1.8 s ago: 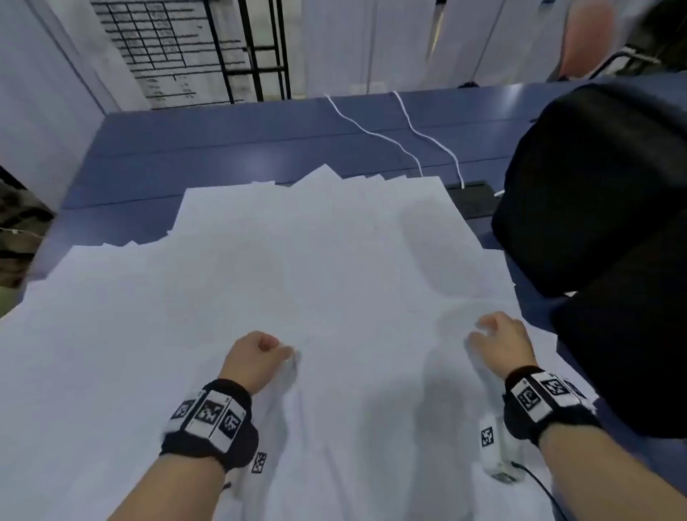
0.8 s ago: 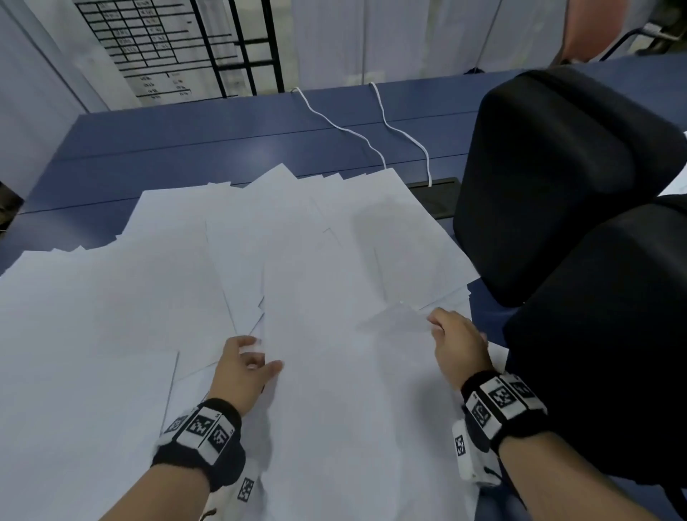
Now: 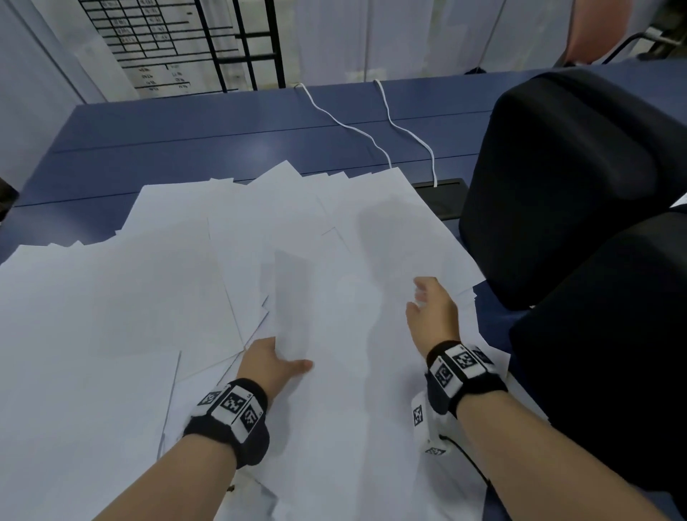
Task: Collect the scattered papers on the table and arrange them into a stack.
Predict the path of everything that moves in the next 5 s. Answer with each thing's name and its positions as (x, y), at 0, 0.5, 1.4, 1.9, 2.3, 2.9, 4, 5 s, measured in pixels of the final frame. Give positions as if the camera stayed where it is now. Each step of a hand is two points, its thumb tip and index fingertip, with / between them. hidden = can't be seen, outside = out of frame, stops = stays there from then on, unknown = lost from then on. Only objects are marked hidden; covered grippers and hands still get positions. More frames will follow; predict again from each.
stack of white paper sheets: (343, 376) (348, 363) (309, 374) (286, 383) (237, 386) (211, 343) (206, 336) (209, 341)
loose white paper sheets: hidden hidden (426, 412) (389, 423) (400, 388) (341, 299) (381, 223) hidden
left hand: (312, 361)/(301, 352) (300, 340)/(301, 346) (264, 376)/(253, 364) (237, 382)/(228, 374) (181, 408)/(161, 398) (155, 364)/(148, 352) (165, 339)/(133, 339) (127, 376)/(157, 362)
right hand: (416, 304)/(414, 282) (405, 344)/(411, 341) (466, 420)/(486, 392) (429, 411)/(431, 398) (455, 364)/(454, 352) (370, 280)/(370, 279) (408, 234)/(414, 228) (252, 316)/(264, 304)

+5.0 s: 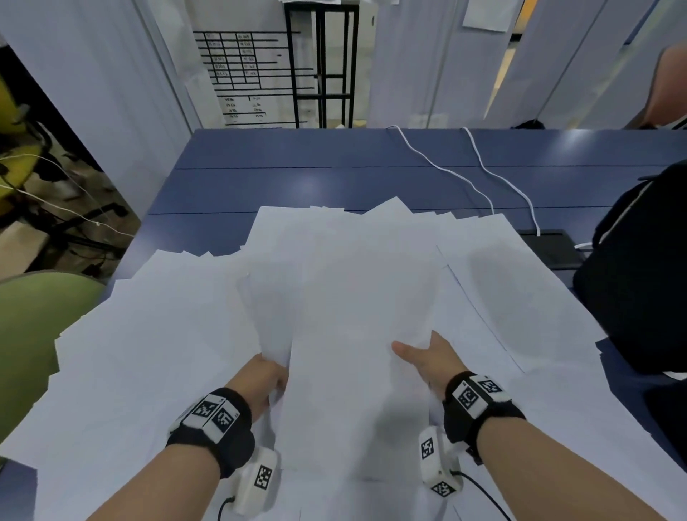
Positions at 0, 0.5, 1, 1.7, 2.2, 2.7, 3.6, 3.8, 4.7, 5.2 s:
stack of white paper sheets: (349, 365) (353, 355) (350, 377) (361, 374) (356, 370) (357, 367) (337, 377) (334, 387) (338, 403) (331, 400)
loose white paper sheets: (510, 295) (510, 295) (510, 295) (510, 295) (493, 294) (472, 295) (552, 298) (539, 394) (524, 468) (486, 456)
left hand: (281, 390)/(296, 378) (312, 361)/(309, 363) (333, 360)/(327, 363) (344, 371)/(318, 364) (337, 371)/(314, 364) (340, 360)/(310, 365) (291, 371)/(283, 350) (288, 376)/(283, 356) (295, 392)/(293, 373) (295, 392)/(291, 372)
right hand: (390, 345)/(395, 334) (396, 360)/(392, 338) (382, 354)/(395, 336) (531, 333)/(518, 325) (539, 278)/(538, 270) (522, 279)/(536, 263) (620, 336)/(623, 329) (601, 435)/(605, 431) (581, 507)/outside (535, 479)/(563, 494)

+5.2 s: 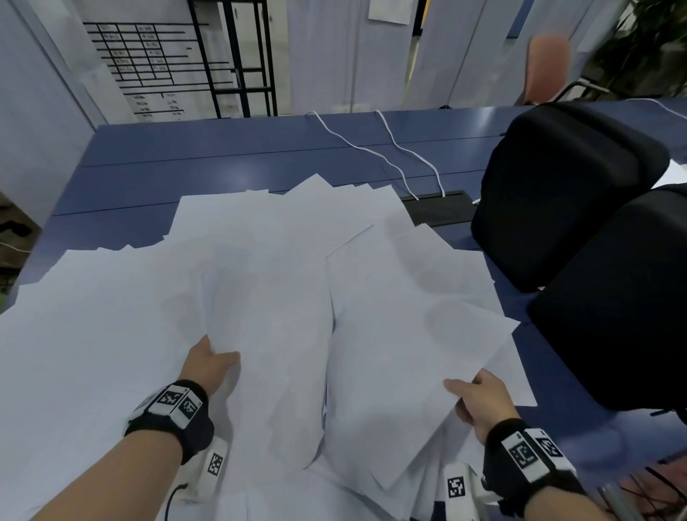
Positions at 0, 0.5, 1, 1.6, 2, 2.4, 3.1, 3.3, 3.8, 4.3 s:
stack of white paper sheets: (270, 360) (269, 349) (279, 362) (291, 349) (280, 348) (285, 341) (378, 324) (377, 323) (380, 319) (398, 311)
loose white paper sheets: (413, 381) (434, 348) (429, 278) hidden hidden hidden hidden hidden hidden hidden
loose white paper sheets: hidden hidden hidden hidden hidden hidden (221, 410) (215, 408) (203, 432) (182, 410)
left hand: (234, 358)/(229, 342) (220, 337)/(216, 321) (231, 348)/(222, 338) (248, 333)/(214, 339) (237, 349)/(231, 338) (237, 340)/(234, 332) (213, 333)/(187, 325) (214, 341)/(184, 326) (165, 402)/(122, 383) (112, 382)/(109, 379)
right hand: (447, 384)/(466, 388) (476, 343)/(489, 325) (471, 286)/(466, 294) (335, 316)/(351, 308) (328, 326)/(337, 313) (326, 336)/(322, 329) (400, 338)/(402, 337) (401, 337)/(400, 335) (400, 336)/(399, 330) (419, 338)/(418, 328)

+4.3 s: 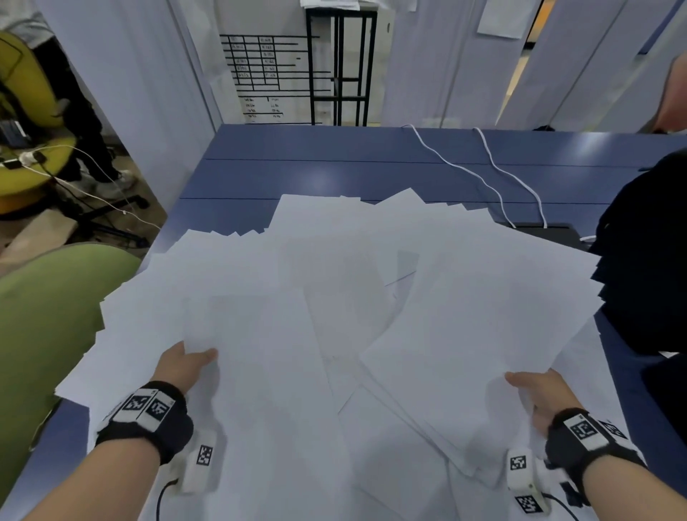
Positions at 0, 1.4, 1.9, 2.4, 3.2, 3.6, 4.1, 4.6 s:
stack of white paper sheets: (483, 344) (470, 367) (455, 381) (449, 361) (459, 383) (473, 375) (442, 376) (404, 380)
loose white paper sheets: (263, 392) (367, 291) hidden hidden hidden hidden hidden hidden
loose white paper sheets: hidden hidden hidden hidden hidden hidden (576, 400) (538, 412)
left hand: (214, 353)/(211, 349) (332, 256)/(272, 216) (425, 318)/(401, 308) (429, 311)/(413, 299) (412, 318)/(377, 327) (430, 333)/(381, 315) (395, 359)/(394, 341) (356, 367)/(354, 351)
right hand: (506, 379)/(503, 367) (504, 385)/(497, 375) (504, 387)/(495, 368) (500, 381)/(495, 366) (514, 351)/(500, 358) (512, 382)/(506, 363) (494, 377)/(500, 362) (543, 420)/(582, 398)

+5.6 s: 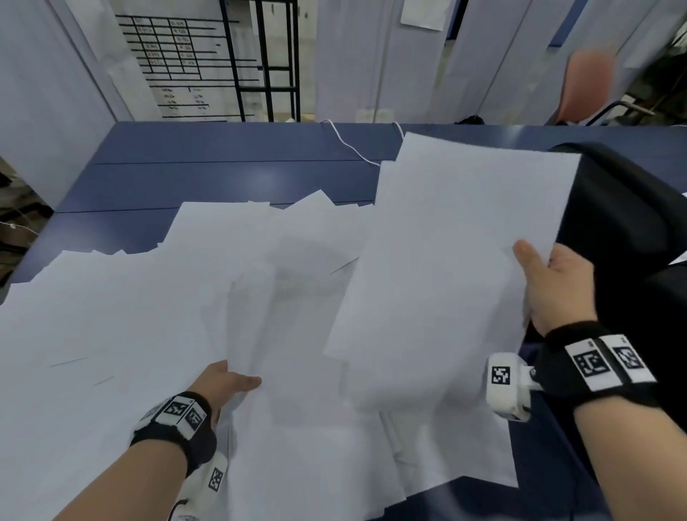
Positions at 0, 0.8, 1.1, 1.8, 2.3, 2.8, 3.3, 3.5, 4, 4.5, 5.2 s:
stack of white paper sheets: (306, 403) (303, 387) (298, 389) (299, 393) (298, 392) (298, 390) (286, 390) (302, 390) (309, 385) (300, 388) (307, 391)
loose white paper sheets: hidden (426, 311) (426, 311) (422, 316) (419, 313) (445, 270) (392, 336) (360, 378) hidden hidden hidden
loose white paper sheets: hidden hidden hidden hidden hidden hidden hidden (444, 340) (444, 340) (444, 340) (437, 366)
left hand: (263, 385)/(254, 373) (268, 359)/(249, 362) (269, 385)/(252, 374) (271, 383)/(251, 372) (270, 384)/(253, 373) (271, 383)/(256, 371) (272, 385)/(259, 370) (272, 374)/(258, 368) (273, 365)/(254, 363) (273, 380)/(258, 372) (267, 381)/(250, 372)
right hand: (521, 240)/(513, 247) (370, 361)/(376, 359) (360, 367)/(372, 346) (424, 356)/(428, 358) (422, 342)/(426, 350) (487, 284)/(489, 278) (450, 322)/(448, 333) (424, 353)/(415, 358) (399, 363)/(397, 345) (365, 374)/(368, 358) (462, 384)/(497, 376)

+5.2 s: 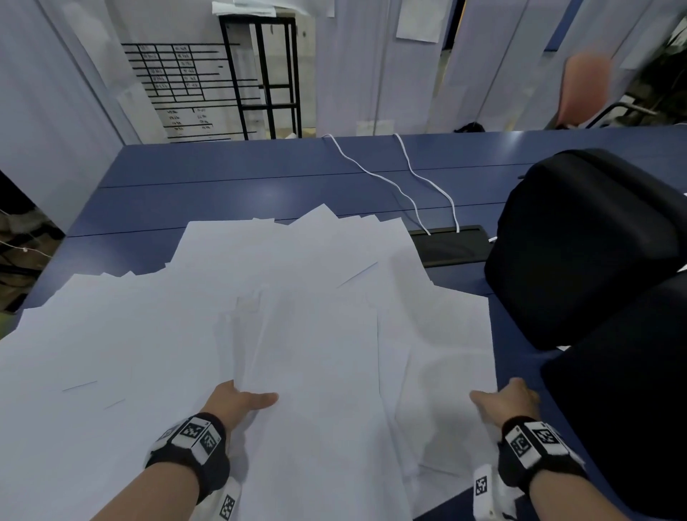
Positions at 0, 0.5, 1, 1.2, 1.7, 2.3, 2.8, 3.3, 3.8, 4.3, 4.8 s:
stack of white paper sheets: (317, 408) (315, 408) (316, 409) (315, 406) (315, 407) (319, 413) (319, 440) (318, 411) (330, 409) (319, 407) (321, 406)
loose white paper sheets: (449, 381) (435, 385) (438, 379) (441, 354) (531, 237) (423, 196) (396, 185) (347, 409) hidden hidden hidden
left hand: (277, 399)/(259, 391) (277, 400)/(264, 393) (277, 399)/(260, 391) (277, 399)/(261, 391) (282, 399)/(259, 390) (282, 402)/(266, 394) (280, 395)/(263, 394) (273, 359)/(257, 376) (279, 381)/(256, 383) (281, 389)/(268, 380) (272, 407)/(276, 373)
right hand: (475, 397)/(510, 387) (457, 389)/(472, 387) (458, 378)/(461, 388) (493, 366)/(493, 382) (587, 287)/(585, 298) (449, 264)/(448, 250) (432, 264)/(429, 248) (419, 406)/(436, 413) (417, 402)/(428, 406) (358, 426)/(390, 383) (362, 416)/(368, 388)

